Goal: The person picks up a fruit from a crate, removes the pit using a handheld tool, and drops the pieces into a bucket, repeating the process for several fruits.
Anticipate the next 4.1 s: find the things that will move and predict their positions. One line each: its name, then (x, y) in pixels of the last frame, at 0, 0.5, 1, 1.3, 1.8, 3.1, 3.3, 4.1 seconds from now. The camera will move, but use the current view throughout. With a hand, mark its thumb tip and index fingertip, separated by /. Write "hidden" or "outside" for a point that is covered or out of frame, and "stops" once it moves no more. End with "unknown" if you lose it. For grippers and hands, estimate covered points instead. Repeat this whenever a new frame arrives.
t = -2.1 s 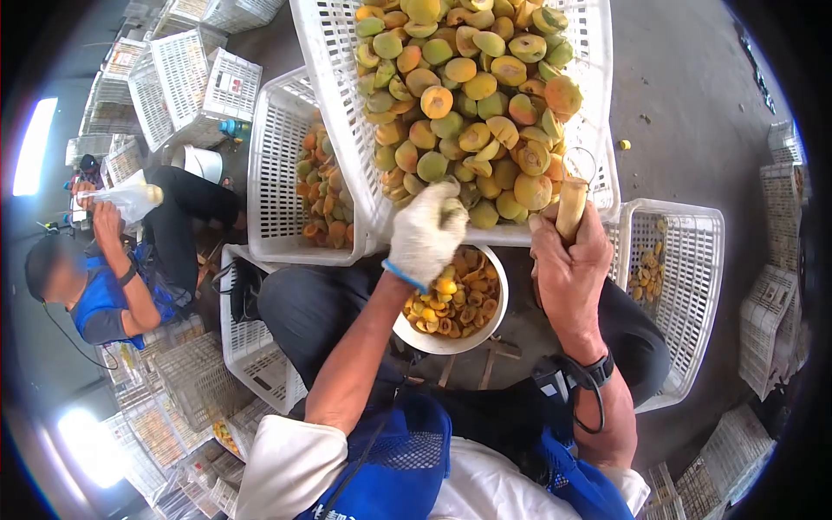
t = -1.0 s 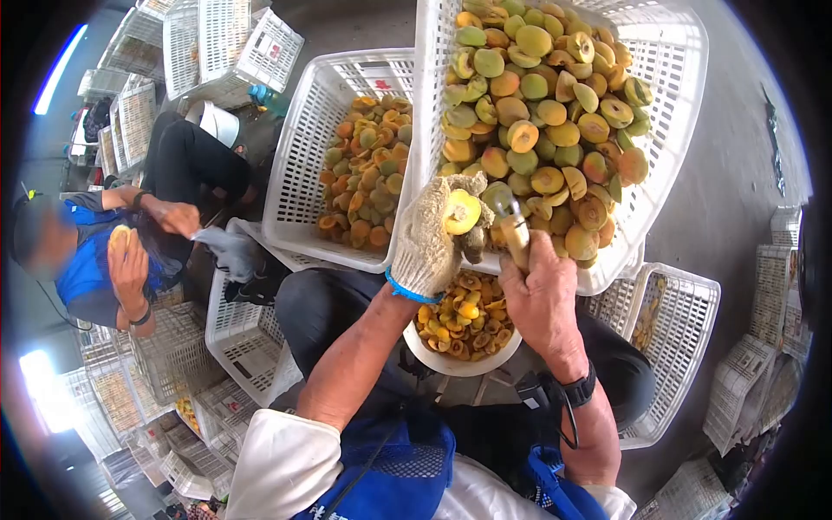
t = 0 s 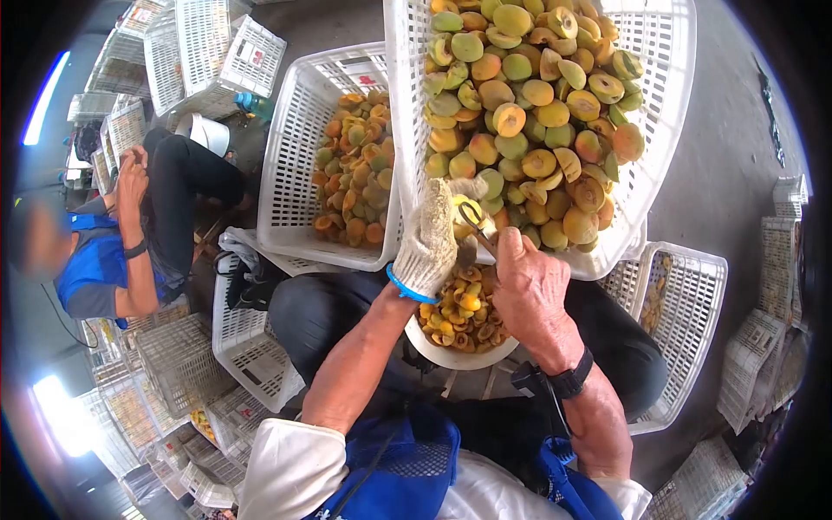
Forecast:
wooden-handled pitting tool: (484, 237) (536, 210) (528, 206) (501, 237) (489, 245) (486, 300) (488, 321) (536, 268)
yellow-green peach half: (468, 216) (486, 210) (479, 223) (462, 215) (482, 216) (468, 225) (438, 211) hidden
left hand: (442, 190)/(472, 192) (477, 208)/(480, 176) (459, 199)/(490, 205) (438, 191)/(472, 187) (468, 209)/(479, 197) (460, 204)/(480, 201) (424, 188)/(442, 180) (530, 122)/(517, 89)
right hand: (505, 265)/(507, 251) (502, 224)/(506, 212) (502, 230)/(514, 220) (503, 260)/(516, 251) (499, 270)/(504, 259) (494, 335)/(496, 320) (498, 341)/(502, 326) (533, 292)/(546, 287)

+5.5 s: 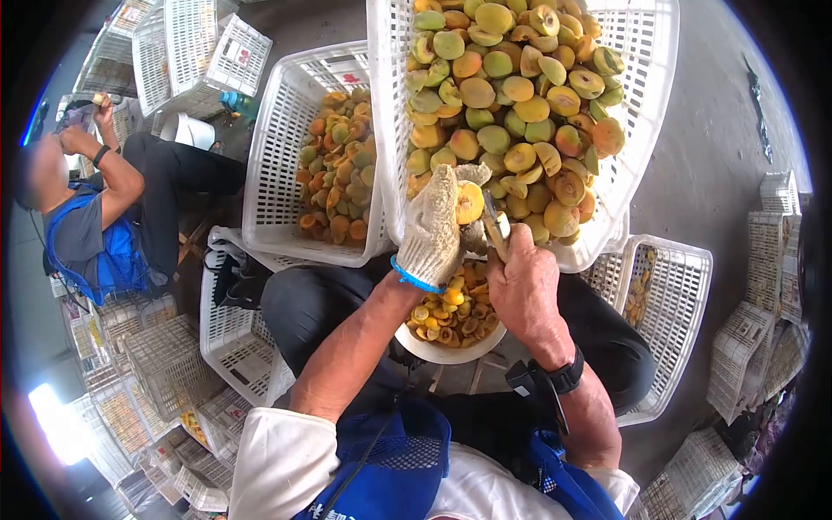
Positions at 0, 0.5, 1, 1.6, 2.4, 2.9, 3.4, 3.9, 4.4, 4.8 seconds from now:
wooden-handled pitting tool: (495, 231) (486, 239) (487, 245) (488, 251) (480, 253) (479, 258) (479, 272) (474, 281) (461, 318) (528, 255)
orange peach half: (467, 203) (482, 209) (451, 209) (486, 221) (476, 227) (472, 240) (474, 248) (466, 248) hidden hidden
left hand: (443, 180)/(476, 176) (475, 209)/(475, 188) (457, 230)/(452, 204) (483, 236)/(492, 203) (472, 210)/(481, 211) (470, 223)/(476, 220) (473, 228)/(480, 229) (463, 209)/(475, 221) (353, 157)/(346, 143) (520, 191)/(509, 171)
right hand: (494, 261)/(509, 246) (489, 274)/(501, 253) (485, 268)/(497, 256) (491, 298)/(496, 286) (493, 273)/(499, 264) (497, 284)/(499, 273) (491, 295)/(493, 285) (469, 308)/(479, 294) (479, 332)/(482, 324) (514, 284)/(530, 280)

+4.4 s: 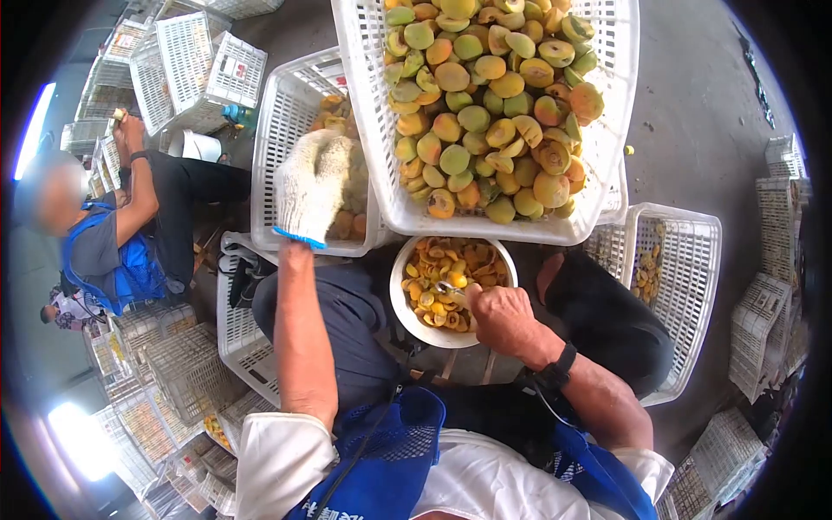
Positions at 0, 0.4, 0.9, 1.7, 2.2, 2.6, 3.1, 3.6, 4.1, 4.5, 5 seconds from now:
wooden-handled pitting tool: (459, 296) (516, 225) (569, 190) (490, 202) (481, 217) (480, 230) (491, 247) (593, 198) (596, 184) (547, 182) (498, 206)
yellow peach half: hidden hidden (533, 195) (456, 191) (470, 190) (470, 198) (403, 180) hidden hidden hidden hidden
orange peach half: hidden hidden hidden hidden hidden hidden hidden (535, 131) (543, 155) (505, 203) (469, 178)
left hand: (337, 148)/(330, 136) (497, 161)/(484, 143) (510, 209)/(528, 190) (429, 161)/(462, 169) (453, 168)/(476, 170) (468, 180)/(480, 174) (398, 147)/(414, 143) (519, 142)/(520, 113) (545, 157)/(537, 145) (489, 162)/(525, 178) (451, 156)/(480, 156)
right hand: (479, 310)/(480, 301) (505, 256)/(521, 250) (553, 197)/(545, 198) (490, 224)/(504, 217) (495, 241)/(505, 232) (486, 259)/(499, 248) (498, 271)/(506, 259) (572, 218)/(572, 213) (570, 197)/(571, 192) (522, 200)/(532, 193) (499, 237)/(514, 224)

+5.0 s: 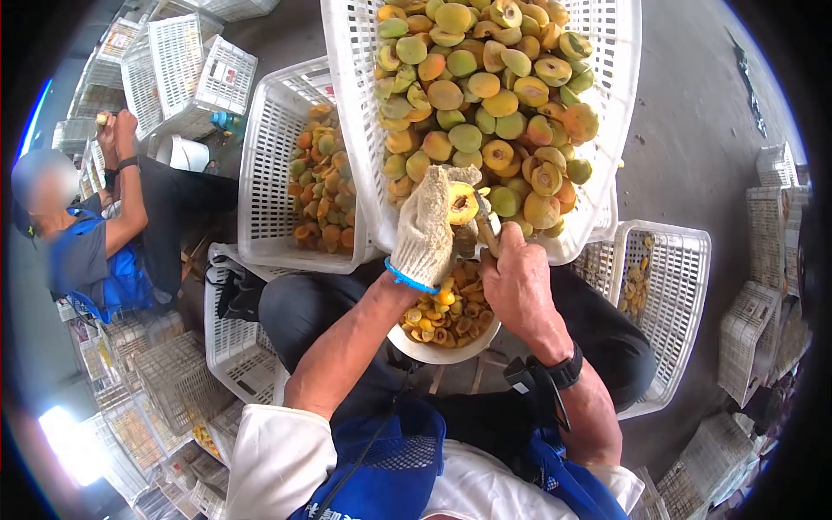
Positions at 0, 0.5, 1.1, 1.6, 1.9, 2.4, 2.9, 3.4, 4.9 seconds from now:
wooden-handled pitting tool: (487, 230) (483, 233) (476, 267) (468, 322) (485, 298) (517, 250) (547, 212) (538, 212) (483, 250)
orange peach half: (459, 203) (482, 204) (472, 235) (428, 210) hidden hidden hidden hidden hidden
yellow-green peach half: (465, 138) (465, 138) (465, 138) (465, 138) (465, 138) (484, 173) (505, 216) (459, 200) (475, 217)
left hand: (442, 181)/(470, 179) (475, 209)/(472, 180) (470, 229)/(481, 220) (417, 186)/(437, 192) (353, 171)/(330, 153) (486, 149)/(474, 120) (495, 209)/(509, 179) (443, 172)/(482, 175) (466, 199)/(484, 196)
right hand: (488, 261)/(504, 249) (484, 262)/(497, 249) (480, 291)/(486, 277) (487, 331)/(489, 323) (487, 318)/(486, 314) (513, 271)/(527, 264) (523, 230)/(532, 214) (508, 227)/(524, 215) (491, 278)/(501, 257)

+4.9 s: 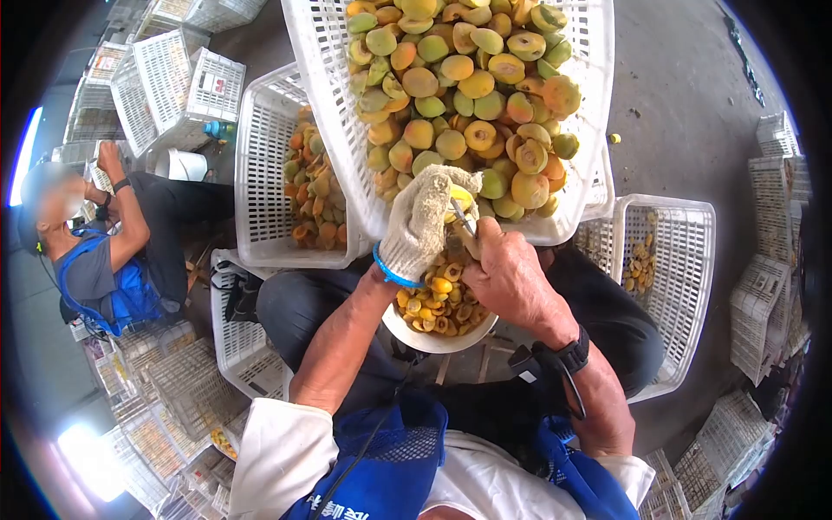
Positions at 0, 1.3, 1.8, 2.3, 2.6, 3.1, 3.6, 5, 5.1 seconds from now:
wooden-handled pitting tool: (468, 234) (456, 299) (485, 247) (448, 288) (504, 232) (616, 203) (540, 189) (476, 238) (476, 240)
orange peach half: hidden hidden hidden hidden hidden (493, 143) (499, 198) (464, 210) (466, 211)
left hand: (441, 183)/(463, 179) (331, 162)/(322, 143) (458, 163)/(459, 150) (426, 240)/(433, 222) (477, 164)/(478, 134) (500, 160)/(494, 125) (480, 188)/(492, 176) (462, 190)/(477, 193) (466, 195)/(477, 190)
right hand: (478, 262)/(487, 239) (472, 319)/(471, 311) (485, 280)/(496, 266) (466, 314)/(474, 302) (493, 265)/(509, 257) (588, 217)/(586, 213) (510, 212)/(527, 199) (491, 263)/(500, 240) (489, 266)/(496, 245)

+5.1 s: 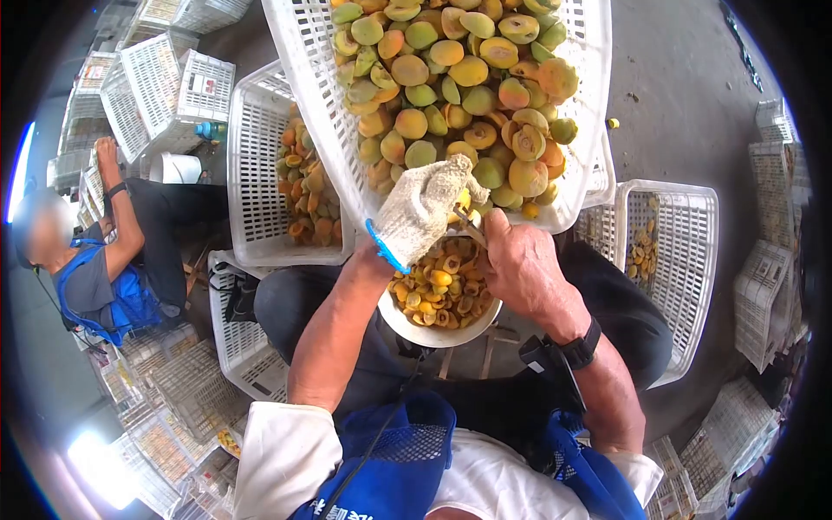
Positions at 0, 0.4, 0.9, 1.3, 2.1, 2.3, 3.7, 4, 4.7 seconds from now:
wooden-handled pitting tool: (473, 231) (464, 233) (447, 292) (599, 196) (577, 174) (559, 178) (423, 219) (432, 221) (439, 229)
orange peach half: (462, 201) (452, 203) (348, 184) hidden hidden hidden hidden hidden hidden
yellow-green peach half: hidden hidden hidden hidden (530, 192) (508, 190) (418, 204) (412, 204) (432, 207)
left hand: (460, 185)/(473, 180) (448, 191)/(454, 173) (347, 179)/(351, 159) (412, 166)/(390, 136) (518, 210)/(536, 174) (494, 201)/(494, 158) (408, 187)/(412, 174) (385, 170)/(421, 180) (425, 192)/(433, 182)
right hand: (488, 258)/(495, 236) (468, 271)/(467, 261) (467, 306)/(470, 295) (569, 214)/(573, 218) (554, 189)/(549, 195) (525, 192)/(523, 188) (443, 232)/(446, 224) (448, 250)/(454, 237) (450, 258)/(458, 240)

